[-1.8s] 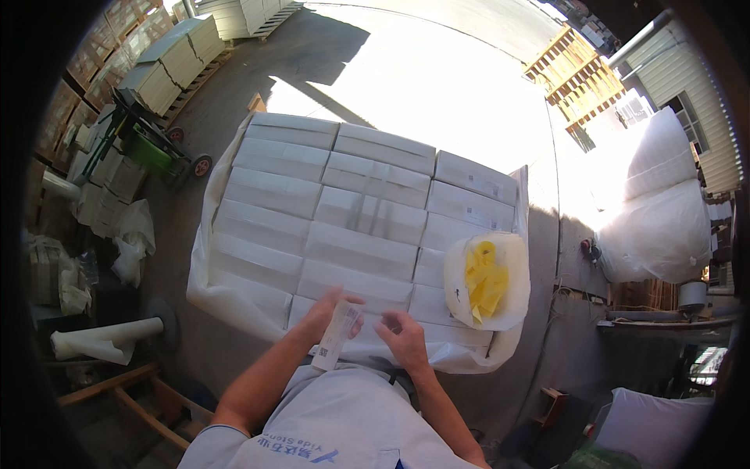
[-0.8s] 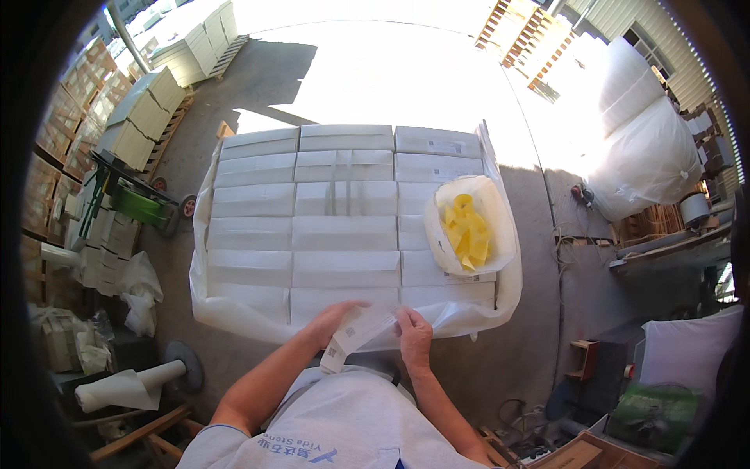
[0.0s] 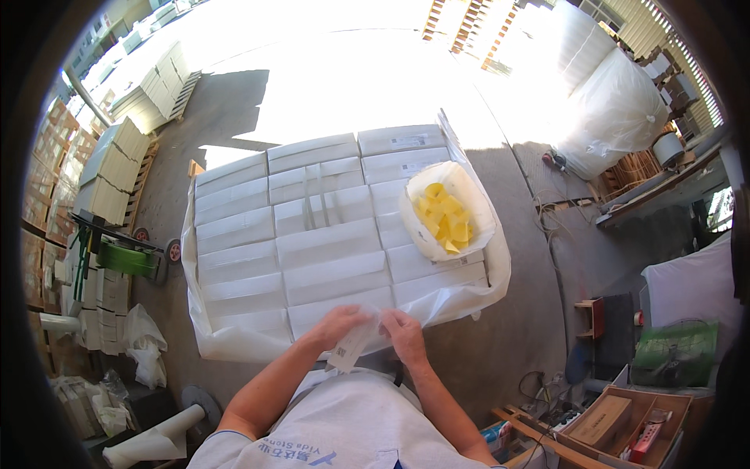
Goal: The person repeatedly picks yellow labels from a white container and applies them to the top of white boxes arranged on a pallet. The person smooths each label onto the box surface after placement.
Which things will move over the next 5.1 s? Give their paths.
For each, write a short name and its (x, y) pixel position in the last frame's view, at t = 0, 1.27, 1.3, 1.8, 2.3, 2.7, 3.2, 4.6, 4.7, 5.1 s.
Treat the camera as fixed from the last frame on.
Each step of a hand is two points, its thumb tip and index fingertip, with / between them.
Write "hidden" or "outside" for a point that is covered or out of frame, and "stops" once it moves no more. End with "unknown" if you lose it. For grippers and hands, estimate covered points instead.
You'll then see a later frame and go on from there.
stack of white labels: (343, 353) (313, 331) (313, 331) (310, 340) (317, 329) (321, 330) (338, 323) (382, 245) (346, 277) hidden
white printed label: (361, 337) (335, 319) (335, 319) (338, 328) (337, 317) (341, 316) (357, 310) (456, 303) (454, 304) (392, 285)
left hand: (369, 314)/(372, 317) (352, 308)/(357, 310) (352, 308)/(357, 310) (358, 314)/(359, 313) (352, 299)/(356, 303) (356, 301)/(360, 302) (372, 295)/(379, 299) (421, 206)/(418, 201) (395, 247)/(390, 246) (363, 345)/(365, 339)
right hand: (384, 314)/(378, 312) (363, 313)/(362, 312) (363, 313)/(363, 313) (364, 317)/(368, 315) (368, 310)/(369, 306) (365, 302)/(373, 299) (382, 296)/(379, 297) (475, 320)/(472, 319) (468, 318)/(464, 317) (412, 291)/(406, 289)

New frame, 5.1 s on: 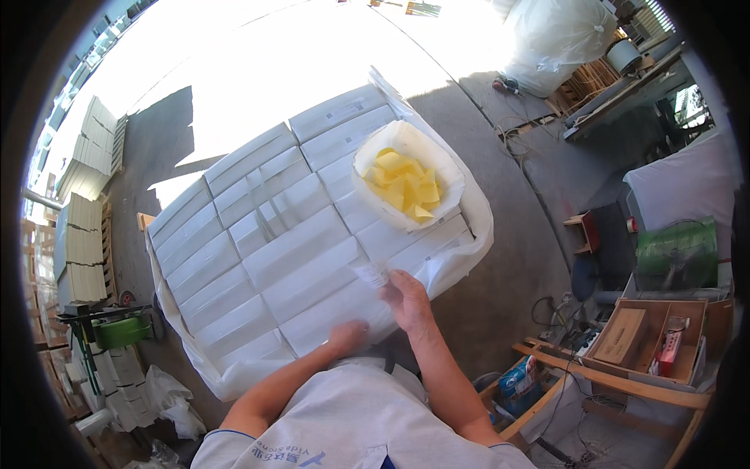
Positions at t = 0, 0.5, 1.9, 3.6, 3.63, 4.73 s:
stack of white labels: hidden hidden hidden (285, 356) (285, 355) (305, 338)
white printed label: (371, 276) (354, 306) stops
left hand: (365, 336)/(365, 328) (351, 337)/(354, 332) (341, 312)/(335, 311) (305, 318)/(303, 315) (304, 318)/(302, 317) (312, 296)/(325, 306)
right hand: (394, 274)/(388, 273) (376, 301)/(369, 301) (377, 305)/(383, 305) (326, 320)/(322, 325) (323, 322)/(319, 327) (334, 313)/(336, 307)

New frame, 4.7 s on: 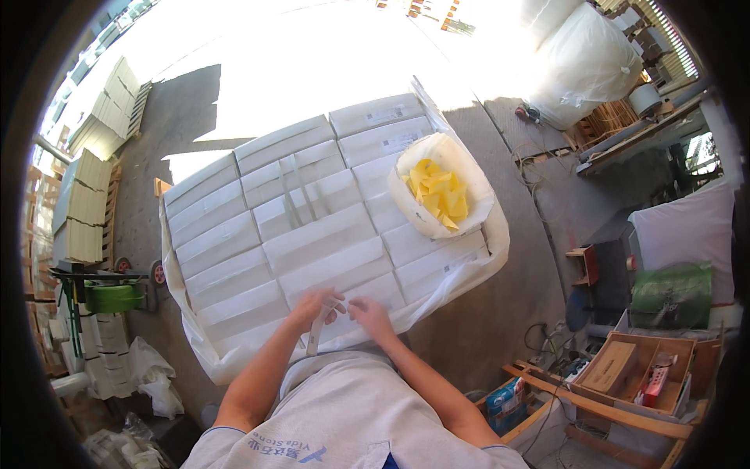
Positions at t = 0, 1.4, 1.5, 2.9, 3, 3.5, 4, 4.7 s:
stack of white labels: (318, 329) (326, 334) (325, 338) (318, 339) (318, 339) (324, 343) (322, 337) (332, 334)
left hand: (331, 288)/(341, 300) (351, 291)/(360, 299) (358, 295)/(364, 300) (357, 304)/(356, 305) (357, 306)/(356, 306) (360, 310)/(360, 309) (351, 296)/(354, 301) (355, 286)/(363, 295)
right hand: (349, 308)/(351, 303) (374, 298)/(371, 302) (367, 299)/(365, 297) (366, 305)/(366, 307) (365, 306)/(366, 308) (366, 309)/(366, 310) (365, 303)/(367, 297) (372, 295)/(372, 295)

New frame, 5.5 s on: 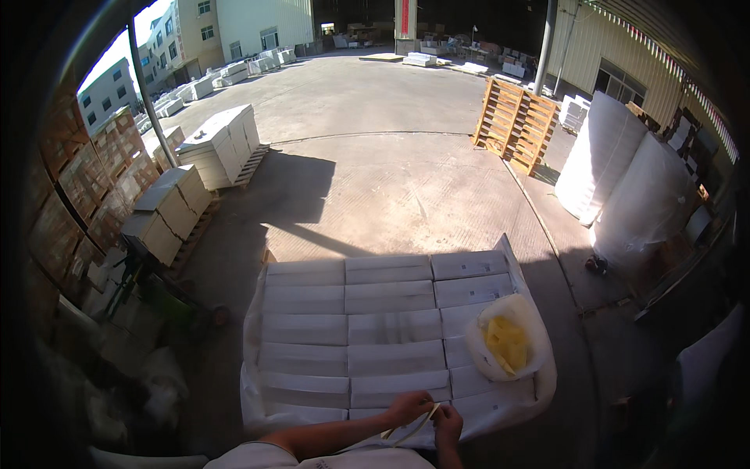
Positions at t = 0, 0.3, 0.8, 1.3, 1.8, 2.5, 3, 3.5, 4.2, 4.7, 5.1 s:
stack of white labels: (388, 433) (395, 436) (388, 431) (388, 433) (390, 429) (473, 347) (451, 364) (366, 428) (357, 424) stops
white printed label: (414, 427) (417, 424) (419, 420) (422, 424) (428, 418) (481, 418) (464, 416) (428, 410) (420, 397) stops
yellow backing paper: hidden hidden hidden hidden (426, 397) (512, 298) (511, 330) hidden hidden hidden hidden
left hand: (432, 404)/(429, 403) (433, 403)/(429, 405) (432, 404)/(427, 407) (428, 403)/(424, 403) (420, 395)/(417, 394) (507, 313)/(504, 315) (498, 342)/(495, 340) (403, 402)/(402, 418) (394, 401)/(389, 402) (388, 396)/(384, 396) (389, 396)/(385, 396)
right hand: (435, 406)/(434, 410) (436, 405)/(435, 409) (432, 405)/(432, 407) (433, 404)/(433, 406) (447, 407)/(444, 410) (488, 427)/(484, 425) (468, 419)/(463, 418) (453, 411)/(449, 412) (443, 402)/(442, 402) (436, 401)/(438, 404) (434, 400)/(438, 404)

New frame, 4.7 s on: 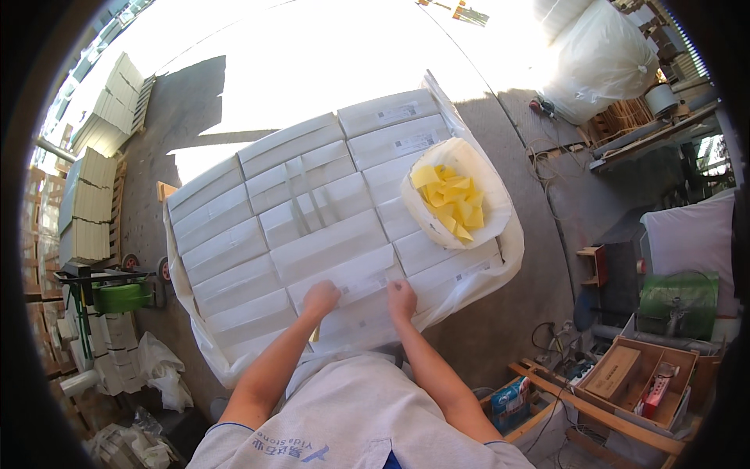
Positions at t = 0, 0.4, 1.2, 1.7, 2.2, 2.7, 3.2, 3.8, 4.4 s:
stack of white labels: (315, 333) (316, 336) (321, 341) (299, 351) (304, 351) (331, 332) (345, 336) (358, 352) (317, 355)
white printed label: hidden hidden hidden hidden hidden hidden hidden (362, 335) (324, 336)
left hand: (337, 292)/(333, 292) (337, 292)/(334, 291) (335, 294)/(328, 296) (303, 304)/(302, 307) (307, 305)/(310, 311) (333, 287)/(350, 300) (340, 295)/(363, 307) (357, 305)/(361, 308) (328, 307)/(333, 308)
right hand: (391, 282)/(394, 283) (388, 282)/(395, 284) (386, 272)/(380, 272) (346, 283)/(339, 281) (409, 261)/(402, 258) (346, 308)/(348, 298) (364, 301)/(361, 298) (370, 302)/(365, 304) (338, 308)/(338, 309)

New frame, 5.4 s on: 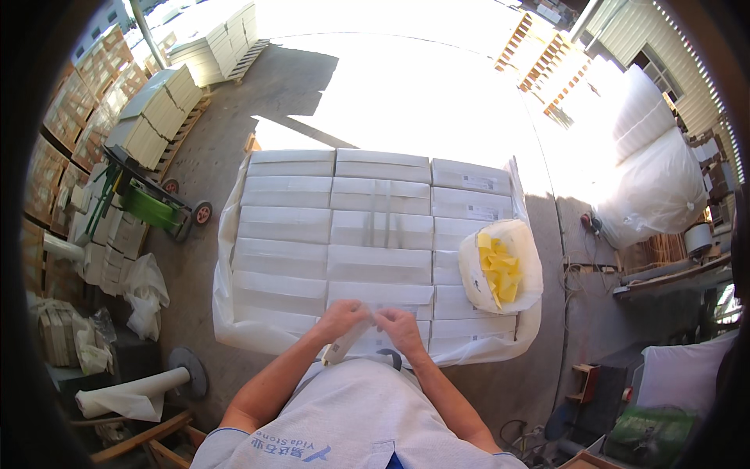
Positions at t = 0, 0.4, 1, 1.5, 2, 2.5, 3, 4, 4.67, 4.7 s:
stack of white labels: (332, 353) (334, 355) (338, 349) (342, 345) (349, 338) (347, 342) (364, 328) hidden (341, 336) (338, 336)
white printed label: (352, 337) (355, 341) (361, 336) (360, 332) (369, 327) (375, 321) (420, 306) (416, 323) (398, 301) (398, 301)
yellow backing paper: hidden hidden hidden hidden hidden hidden (418, 289) (494, 263) stops
left hand: (367, 314)/(367, 318) (374, 318)/(368, 319) (375, 313)/(375, 317) (372, 306)/(373, 311) (375, 300)/(383, 306) (386, 301)/(382, 303) (397, 281)/(395, 281) (484, 273)/(480, 269) (373, 293)/(372, 306) (373, 295)/(371, 307)
right hand: (376, 315)/(373, 317) (378, 319)/(379, 320) (384, 316)/(381, 316) (381, 313)/(386, 308) (390, 304)/(386, 308) (390, 301)/(389, 302) (442, 303)/(439, 303) (431, 323)/(424, 324) (426, 301)/(424, 305) (426, 300)/(424, 304)

